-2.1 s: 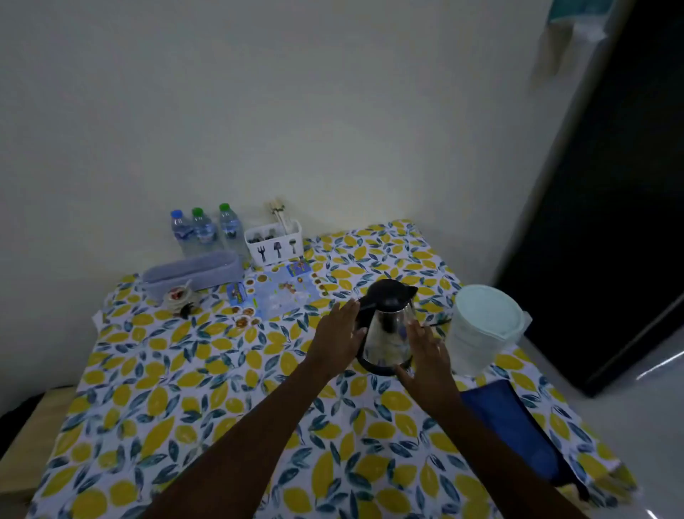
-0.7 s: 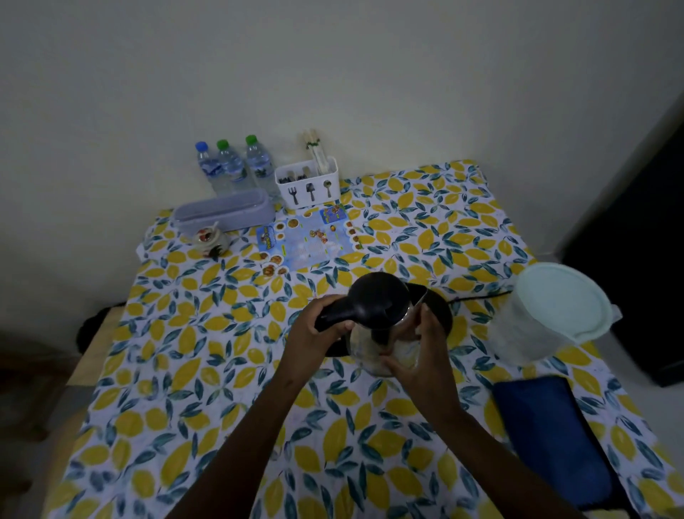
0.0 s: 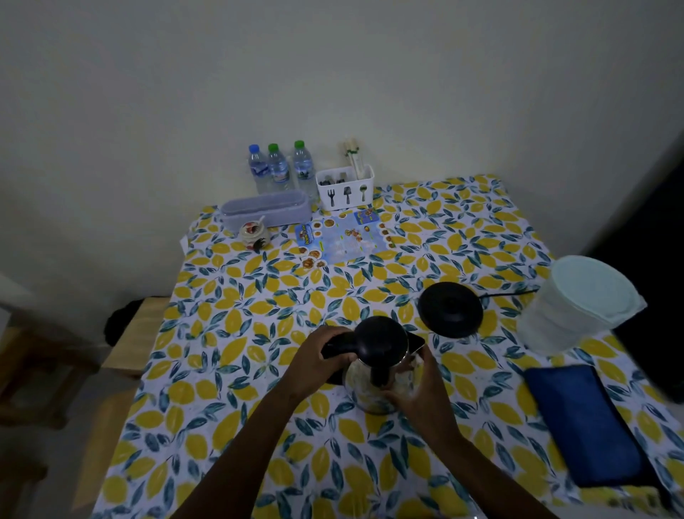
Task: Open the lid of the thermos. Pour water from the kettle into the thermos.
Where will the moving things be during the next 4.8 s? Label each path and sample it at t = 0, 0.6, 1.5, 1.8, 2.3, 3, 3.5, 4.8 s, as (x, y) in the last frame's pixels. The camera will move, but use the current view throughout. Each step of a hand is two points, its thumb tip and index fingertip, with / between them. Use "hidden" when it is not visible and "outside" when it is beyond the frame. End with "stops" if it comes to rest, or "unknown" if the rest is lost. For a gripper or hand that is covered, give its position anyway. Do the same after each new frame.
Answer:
clear plastic pitcher with mint lid: (574, 306) (574, 306) (574, 306) (574, 306) (574, 306) (574, 299) (560, 310) (469, 321)
left hand: (359, 350)/(355, 335) (389, 335)/(375, 309) (292, 329)/(296, 314) (349, 315)/(339, 288) (544, 340)/(538, 307) (620, 330)/(605, 286) (602, 330)/(601, 293) (503, 331)/(488, 288)
right hand: (377, 390)/(415, 333) (383, 392)/(411, 336) (387, 390)/(413, 335) (416, 387)/(441, 339) (553, 385)/(586, 364) (648, 288)/(623, 299) (624, 301)/(609, 331) (510, 280)/(539, 314)

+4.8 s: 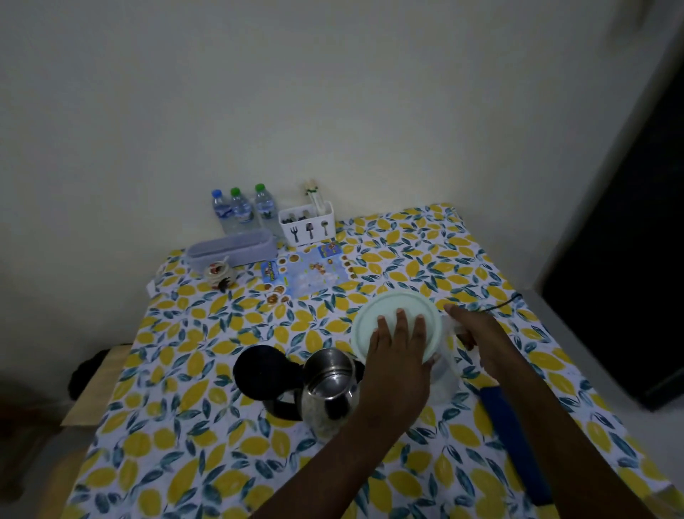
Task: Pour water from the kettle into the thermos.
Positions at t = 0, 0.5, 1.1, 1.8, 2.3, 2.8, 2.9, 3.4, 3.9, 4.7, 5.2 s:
clear plastic pitcher with mint lid: (411, 345) (393, 340) (386, 341) (385, 339) (386, 338) (385, 339) (385, 339) (385, 339) (397, 343) (503, 315) (514, 317)
left hand: (431, 351)/(416, 312) (400, 338)/(381, 307) (391, 338)/(370, 311) (386, 337)/(366, 312) (385, 338)/(364, 313) (381, 339)/(361, 313) (382, 340)/(362, 313) (393, 339)/(373, 312) (421, 346)/(405, 317) (531, 320)/(526, 296) (542, 335)/(537, 309)
right hand: (441, 302)/(466, 333) (403, 288)/(432, 309) (391, 287)/(422, 309) (385, 285)/(414, 305) (382, 287)/(410, 305) (378, 287)/(409, 305) (378, 287)/(408, 304) (394, 288)/(423, 308) (427, 299)/(438, 320) (547, 300)/(555, 321) (559, 305)/(547, 318)

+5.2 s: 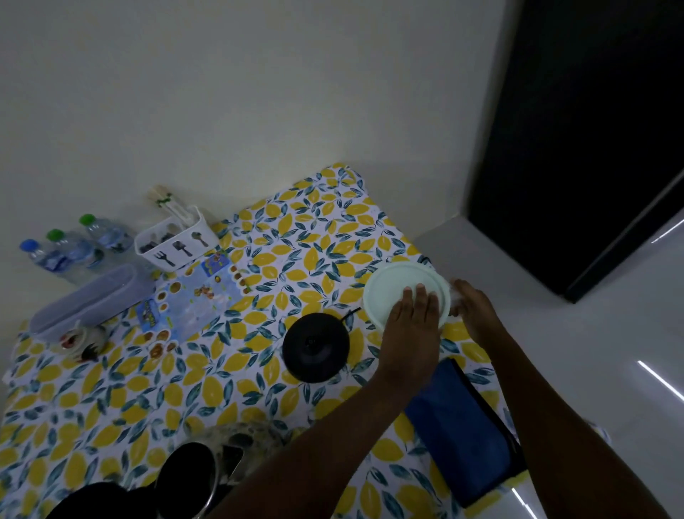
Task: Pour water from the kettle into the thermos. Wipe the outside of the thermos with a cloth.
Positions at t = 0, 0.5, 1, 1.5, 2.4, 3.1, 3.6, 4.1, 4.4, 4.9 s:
steel kettle with black lid and handle: (217, 468) (217, 468) (217, 468) (227, 478) (232, 482) (227, 486) (217, 481) stops
blue cloth with black trim: (463, 430) (463, 430) (463, 430) (463, 430) (463, 430) (463, 430) (463, 430) (457, 426) (450, 428) (373, 429)
left hand: (434, 331)/(425, 298) (398, 355)/(390, 322) (249, 484)/(243, 446) outside (198, 495)/(188, 447) (206, 475)/(206, 436) (343, 459)/(348, 431) (376, 452)/(382, 432) (380, 452)/(385, 432) (301, 455)/(306, 430)
right hand: (451, 279)/(443, 296) (431, 324)/(437, 298) (286, 477)/(300, 415) outside/(223, 471) outside/(248, 459) (253, 518)/(261, 449) (373, 458)/(384, 408) (429, 436)/(438, 398) (436, 437)/(431, 411) (366, 433)/(364, 407)

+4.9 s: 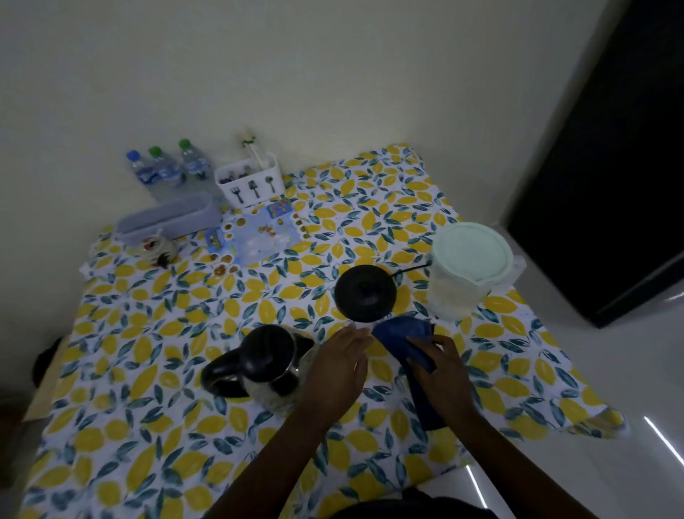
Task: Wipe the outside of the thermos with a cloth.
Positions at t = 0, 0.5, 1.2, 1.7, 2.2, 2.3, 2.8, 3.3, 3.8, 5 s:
blue cloth with black trim: (415, 362) (300, 321) (314, 352) (318, 353) (299, 382) (302, 388) (289, 378) (291, 398) (304, 400) (319, 353)
left hand: (365, 353)/(371, 335) (285, 359)/(259, 324) (282, 358)/(260, 323) (282, 357)/(261, 325) (277, 354)/(265, 321) stops
right hand: (413, 359)/(413, 339) (288, 311)/(281, 300) (313, 322)/(301, 324) (317, 335)/(308, 345) (263, 403)/(320, 358) (266, 409)/(321, 367) (242, 395)/(306, 363) (246, 404)/(312, 380) (321, 383)/(325, 366) (307, 320)/(300, 333)

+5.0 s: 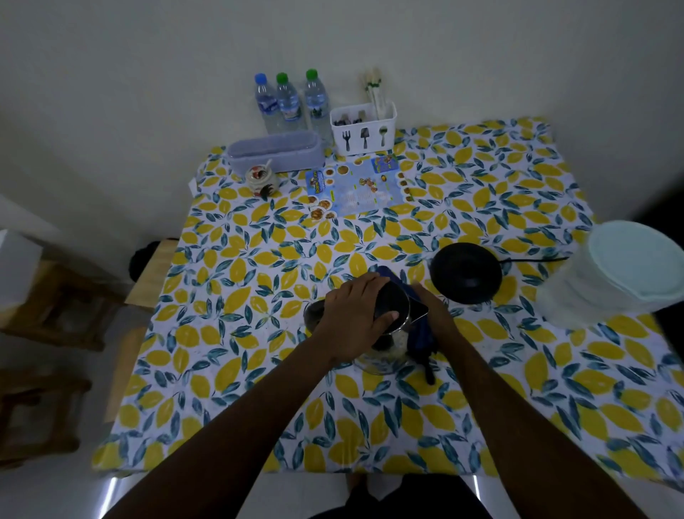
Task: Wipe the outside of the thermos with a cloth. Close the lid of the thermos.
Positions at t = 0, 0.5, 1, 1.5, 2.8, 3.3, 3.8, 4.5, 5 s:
steel kettle with black lid and handle: (382, 326) (384, 323) (384, 327) (385, 324) (374, 323) (374, 323) (375, 327) (403, 312) (472, 251)
blue cloth with black trim: (415, 321) (397, 350) (401, 361) (397, 362) (544, 389) (567, 380) stops
left hand: (392, 310)/(383, 276) (393, 310)/(384, 277) (392, 311)/(383, 278) (393, 311)/(383, 277) (516, 368)/(512, 336) (427, 335)/(430, 314) (343, 319)/(333, 296) (386, 293)/(379, 282) (471, 226)/(458, 217)
right hand: (411, 286)/(398, 296) (381, 357)/(419, 344) (370, 374)/(410, 362) (381, 373)/(413, 359) (543, 388)/(554, 368) (443, 363)/(473, 318) (364, 368)/(392, 314) (409, 334)/(441, 288) (484, 272)/(518, 220)

